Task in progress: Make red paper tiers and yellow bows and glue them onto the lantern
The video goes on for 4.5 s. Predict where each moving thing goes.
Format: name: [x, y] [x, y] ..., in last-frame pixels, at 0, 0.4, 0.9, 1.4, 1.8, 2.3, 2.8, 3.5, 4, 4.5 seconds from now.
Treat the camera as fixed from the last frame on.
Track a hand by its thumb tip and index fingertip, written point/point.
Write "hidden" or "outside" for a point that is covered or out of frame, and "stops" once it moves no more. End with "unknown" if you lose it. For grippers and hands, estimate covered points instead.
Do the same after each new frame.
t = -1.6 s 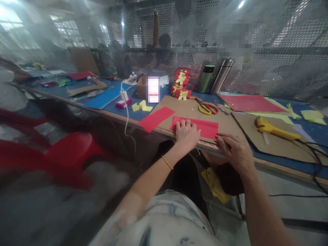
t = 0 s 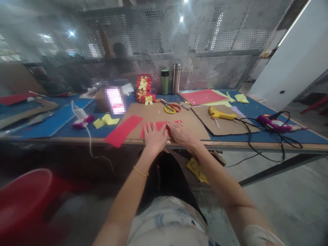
left hand: [165, 131]/[164, 124] [165, 131]/[164, 124] [166, 131]/[165, 125] [168, 131]/[164, 125] [168, 131]/[163, 125] [158, 127]/[151, 126] [157, 128]/[154, 126] [157, 126]/[149, 122] [160, 130]/[162, 122] [161, 131]/[163, 122]
right hand: [171, 131]/[164, 124] [170, 129]/[171, 126] [171, 129]/[165, 125] [170, 130]/[166, 125] [170, 130]/[167, 125] [169, 131]/[166, 127] [169, 130]/[166, 125] [169, 130]/[166, 125] [166, 128]/[164, 126] [185, 120]/[186, 122]

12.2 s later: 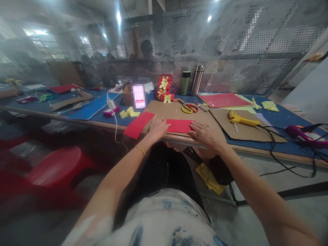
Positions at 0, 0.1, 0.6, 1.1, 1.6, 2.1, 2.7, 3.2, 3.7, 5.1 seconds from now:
red paper sheet with creases: [174, 126] [175, 126] [173, 126] [177, 128] [182, 127] [179, 120] [181, 123] [181, 119] stops
left hand: [169, 125]/[166, 126] [169, 125]/[166, 126] [168, 123]/[163, 120] [170, 133]/[171, 130] [165, 120]/[166, 123] [165, 106]/[165, 111] [174, 132]/[174, 129] [167, 121]/[167, 124] [167, 122]/[166, 118] [165, 121]/[165, 116]
right hand: [190, 132]/[189, 128] [189, 133]/[186, 128] [188, 133]/[186, 128] [197, 135]/[192, 136] [198, 131]/[199, 123] [199, 131]/[193, 132] [198, 132]/[193, 133] [198, 124]/[200, 129] [197, 125]/[196, 123] [201, 123]/[200, 120]

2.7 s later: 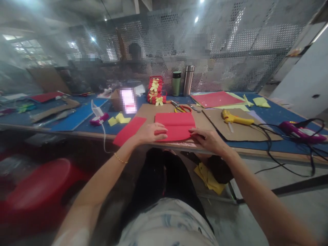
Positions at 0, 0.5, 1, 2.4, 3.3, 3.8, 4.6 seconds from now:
left hand: [168, 138]/[168, 134] [160, 126]/[161, 129] [161, 127]/[159, 122] [158, 125]/[158, 120] [155, 126]/[155, 123] stops
right hand: [193, 135]/[188, 137] [192, 127]/[195, 132] [192, 127]/[191, 125] [195, 126]/[194, 122] stops

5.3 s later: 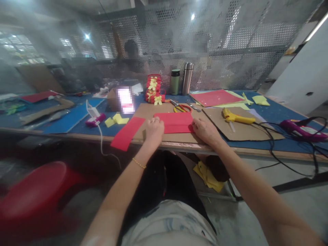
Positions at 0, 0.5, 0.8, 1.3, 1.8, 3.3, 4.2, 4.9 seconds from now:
left hand: [158, 126]/[161, 127] [168, 131]/[169, 130] [187, 139]/[173, 127] [178, 141]/[172, 133] [190, 142]/[174, 128] [186, 142]/[178, 134] [169, 133]/[164, 130] [171, 135]/[168, 136]
right hand: [194, 125]/[192, 126] [194, 124]/[193, 126] [193, 124]/[193, 124] [178, 133]/[173, 135] [193, 137]/[193, 142] [184, 135]/[181, 139] [184, 135]/[183, 140] [184, 135]/[182, 138]

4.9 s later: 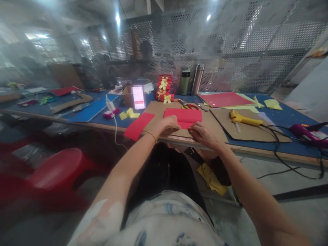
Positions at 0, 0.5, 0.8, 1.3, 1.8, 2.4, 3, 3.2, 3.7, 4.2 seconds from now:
left hand: [178, 130]/[175, 131] [163, 128]/[160, 128] [163, 124]/[158, 125] [179, 132]/[174, 132] [181, 128]/[178, 128] [186, 128]/[180, 128] [185, 128]/[180, 128] [185, 128]/[180, 126] [175, 135]/[170, 133] [184, 139]/[178, 129]
right hand: [189, 130]/[187, 133] [189, 131]/[188, 134] [190, 131]/[188, 134] [189, 131]/[187, 134] [191, 126]/[194, 130] [192, 129]/[200, 131] [209, 122]/[212, 125] [194, 125]/[193, 128] [188, 130]/[186, 131] [187, 130]/[186, 132]

